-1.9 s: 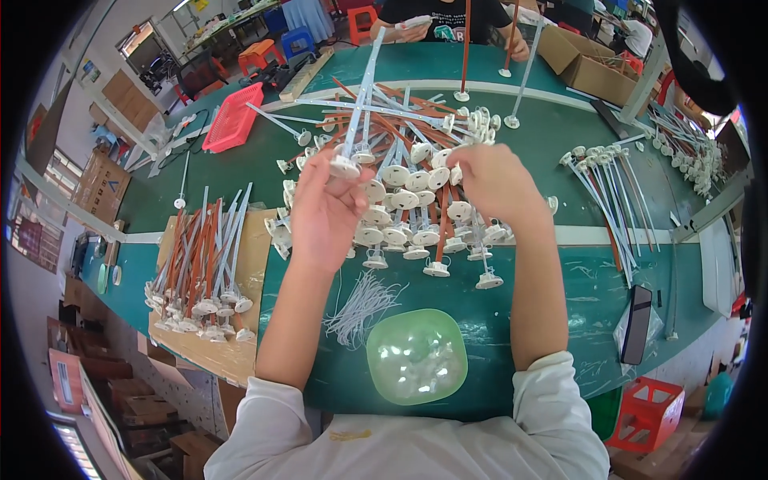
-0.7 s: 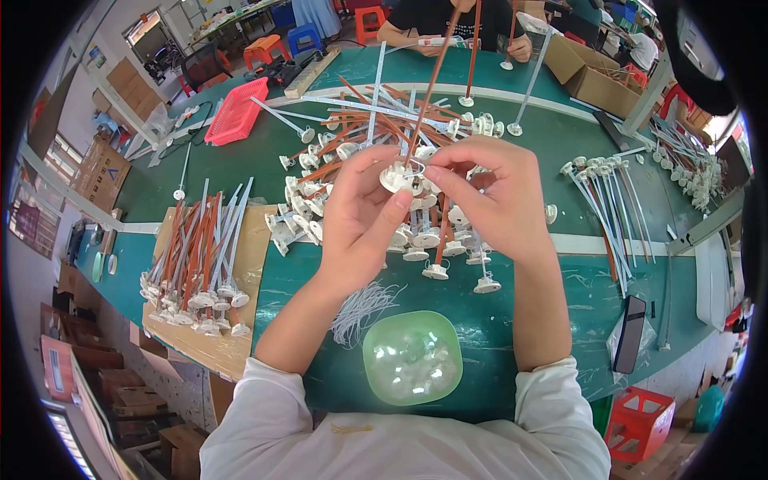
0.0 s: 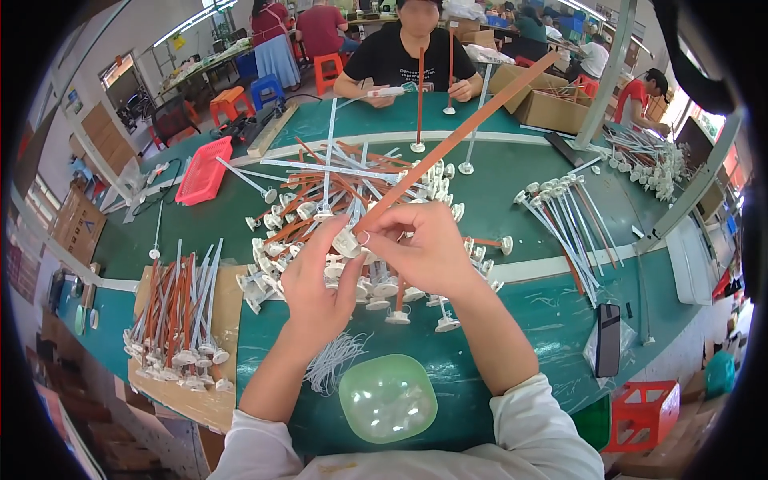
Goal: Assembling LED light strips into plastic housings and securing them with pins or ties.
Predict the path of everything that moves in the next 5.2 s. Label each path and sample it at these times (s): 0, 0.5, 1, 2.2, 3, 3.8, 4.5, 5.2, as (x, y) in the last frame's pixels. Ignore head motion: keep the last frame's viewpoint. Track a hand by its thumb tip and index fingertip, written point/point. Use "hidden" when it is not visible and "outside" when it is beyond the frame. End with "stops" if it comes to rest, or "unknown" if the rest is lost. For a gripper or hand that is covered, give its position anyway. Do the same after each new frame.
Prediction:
LED strip with white round base: (442, 149) (381, 127) (328, 131) (308, 146) (370, 132) (375, 150) (428, 158) (418, 167)
left hand: (355, 256)/(343, 218) (349, 248)/(334, 210) (316, 233)/(325, 204) (312, 215)/(319, 196) (367, 194)/(366, 188) (375, 206)/(377, 205) (376, 251)/(387, 222) (373, 249)/(371, 228)
right hand: (365, 243)/(365, 237) (383, 217)/(382, 213) (526, 147)/(517, 155) (395, 202)/(383, 194) (410, 206)/(400, 192) (416, 204)/(396, 198) (395, 208)/(391, 205) (387, 215)/(394, 218)

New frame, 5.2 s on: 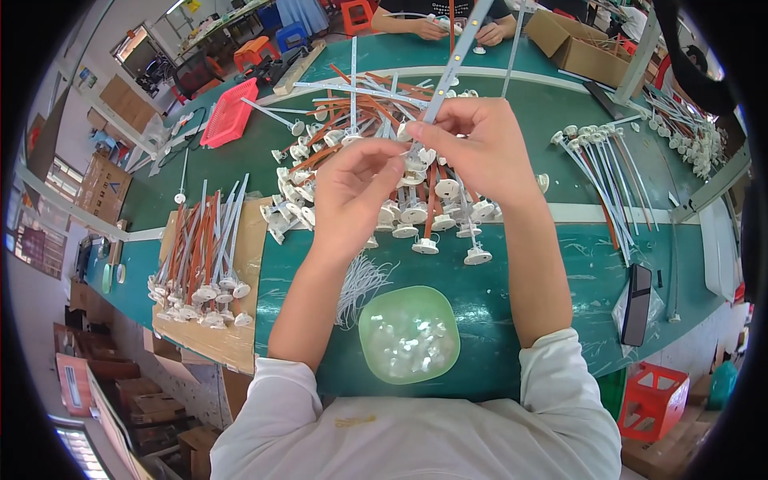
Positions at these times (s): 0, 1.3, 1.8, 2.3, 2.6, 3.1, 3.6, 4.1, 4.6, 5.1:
LED strip with white round base: (470, 228) (470, 228) (470, 228) (470, 228) (470, 228) (470, 228) (520, 283) (471, 269) (418, 227) (448, 251)
left hand: (399, 166)/(397, 144) (186, 280)/(171, 270) (182, 290)/(166, 280) (244, 351)/(224, 336) (306, 360)/(289, 343) (310, 356)/(290, 342) (341, 368)/(339, 354) (474, 331)/(486, 287) (445, 318)/(474, 277) (444, 328)/(471, 299)
right hand: (414, 129)/(422, 135) (554, 99)/(553, 90) (534, 209)/(536, 198) (587, 269)/(589, 265) (511, 203)/(509, 192) (499, 267)/(474, 243) (524, 382)/(525, 372) (474, 317)/(472, 307) (475, 315)/(470, 306) (471, 321)/(472, 319)

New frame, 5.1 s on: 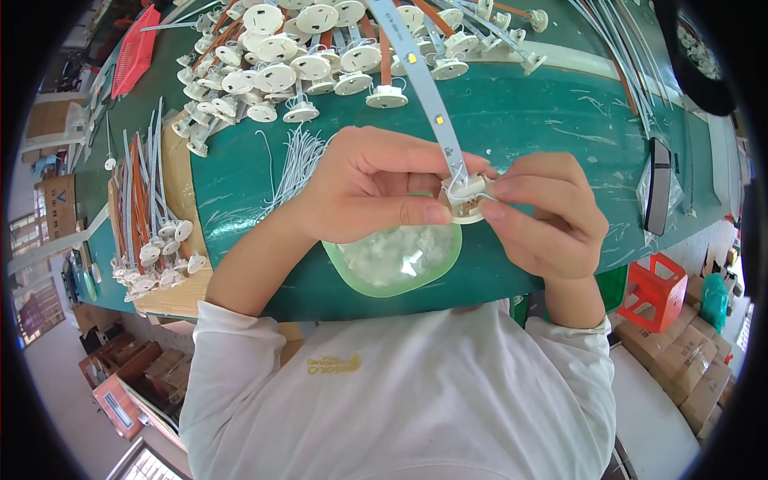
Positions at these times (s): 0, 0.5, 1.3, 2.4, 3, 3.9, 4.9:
LED strip with white round base: (425, 91) (466, 109) (575, 189) (635, 231) (650, 39) hidden hidden
left hand: (439, 220)/(477, 168) (434, 216)/(466, 170) (456, 250)/(463, 204) (453, 217)/(476, 192) (280, 265)/(271, 262) (383, 286)/(382, 279) (438, 58)/(438, 33)
right hand: (479, 203)/(484, 204) (480, 206)/(491, 206) (509, 211)/(502, 176) (570, 213)/(570, 192) (624, 30)/(613, 13) (620, 23)/(610, 8) (523, 61)/(525, 34)

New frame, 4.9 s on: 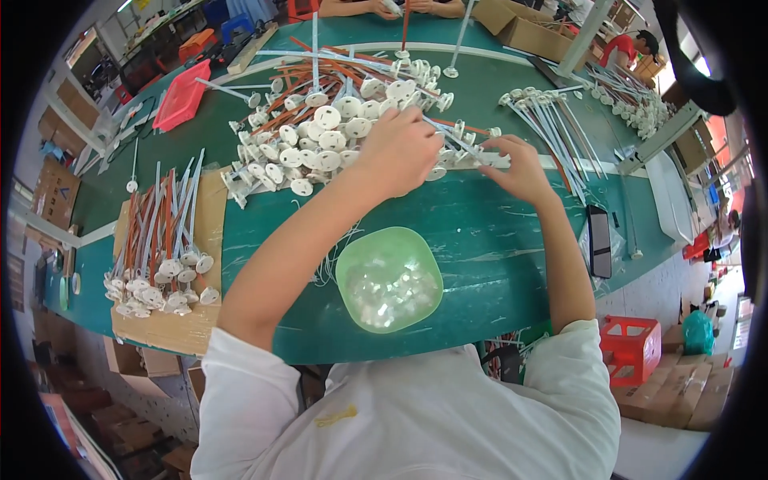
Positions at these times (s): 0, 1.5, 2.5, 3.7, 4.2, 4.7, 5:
LED strip with white round base: (458, 142) (516, 96) (439, 100) (443, 115) (434, 131) (419, 138) (400, 147)
left hand: (430, 166)/(432, 148) (435, 184)/(403, 133) (421, 176)/(422, 139) (402, 166)/(425, 142) (410, 183)/(425, 164) (427, 194)/(436, 178) (419, 173)/(423, 175)
right hand: (485, 168)/(487, 148) (442, 161)/(432, 114) (441, 174)/(435, 131) (434, 207)/(450, 161) (427, 214)/(446, 169) (427, 227)/(450, 168) (425, 234)/(437, 180)

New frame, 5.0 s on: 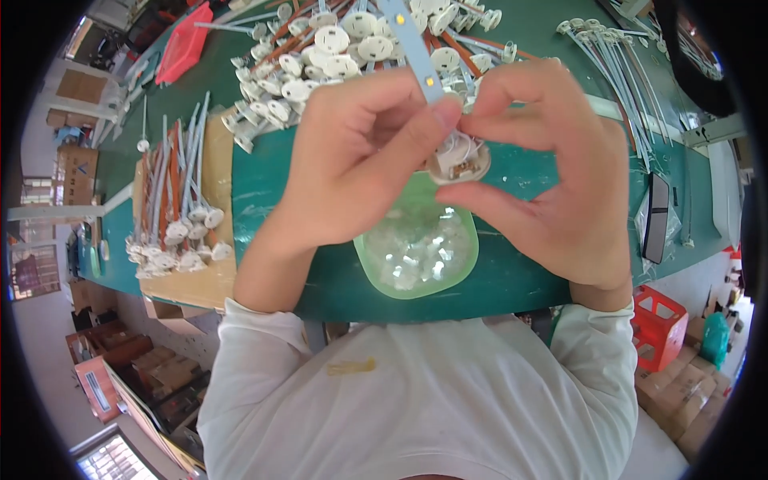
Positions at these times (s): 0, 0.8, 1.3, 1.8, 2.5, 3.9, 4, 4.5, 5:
LED strip with white round base: (426, 74) (440, 58) (444, 35) (424, 18) (578, 117) (606, 89) stops
left hand: (443, 117)/(451, 119) (428, 92)/(446, 92) (426, 68)/(438, 91) (432, 91)/(441, 100) (464, 174)/(468, 142) (382, 365)/(416, 339) (390, 366)/(417, 347) (367, 382)/(409, 356) (321, 381)/(364, 366)
right hand: (450, 205)/(471, 130) (461, 163)/(490, 94) (480, 121)/(494, 76) (487, 118)/(496, 86) (547, 135)/(544, 125) (617, 87)/(607, 67) (623, 89)/(611, 62) (542, 95)/(536, 78) (447, 1)/outside

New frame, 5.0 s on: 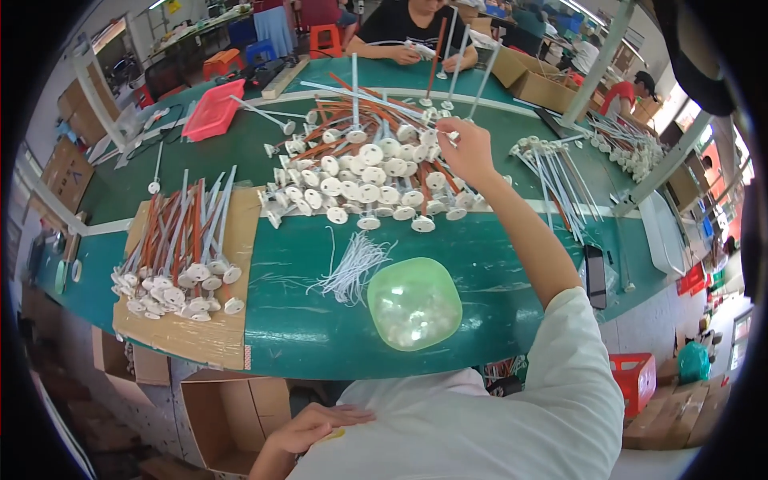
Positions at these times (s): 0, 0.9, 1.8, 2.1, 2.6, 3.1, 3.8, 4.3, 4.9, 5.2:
LED strip with white round base: hidden hidden (494, 271) (436, 248) (436, 259) (427, 263) (432, 258) (444, 275) (413, 266) (410, 270)
left hand: (330, 429)/(365, 420) (318, 347)/(308, 371) (458, 360)/(476, 304) (430, 326)/(438, 273) (423, 319)/(429, 286) (424, 322)/(427, 296) (419, 316)/(425, 294) (420, 324)/(437, 294) (418, 302)/(424, 267) (420, 312)/(421, 271)
right hand: (440, 135)/(438, 123) (450, 218)/(459, 196) (472, 336)/(486, 330) (441, 308)/(440, 302) (447, 306)/(445, 297) (436, 307)/(443, 299) (441, 303)/(444, 295) (443, 285)/(436, 283) (435, 303)/(444, 291) (437, 301)/(445, 296)

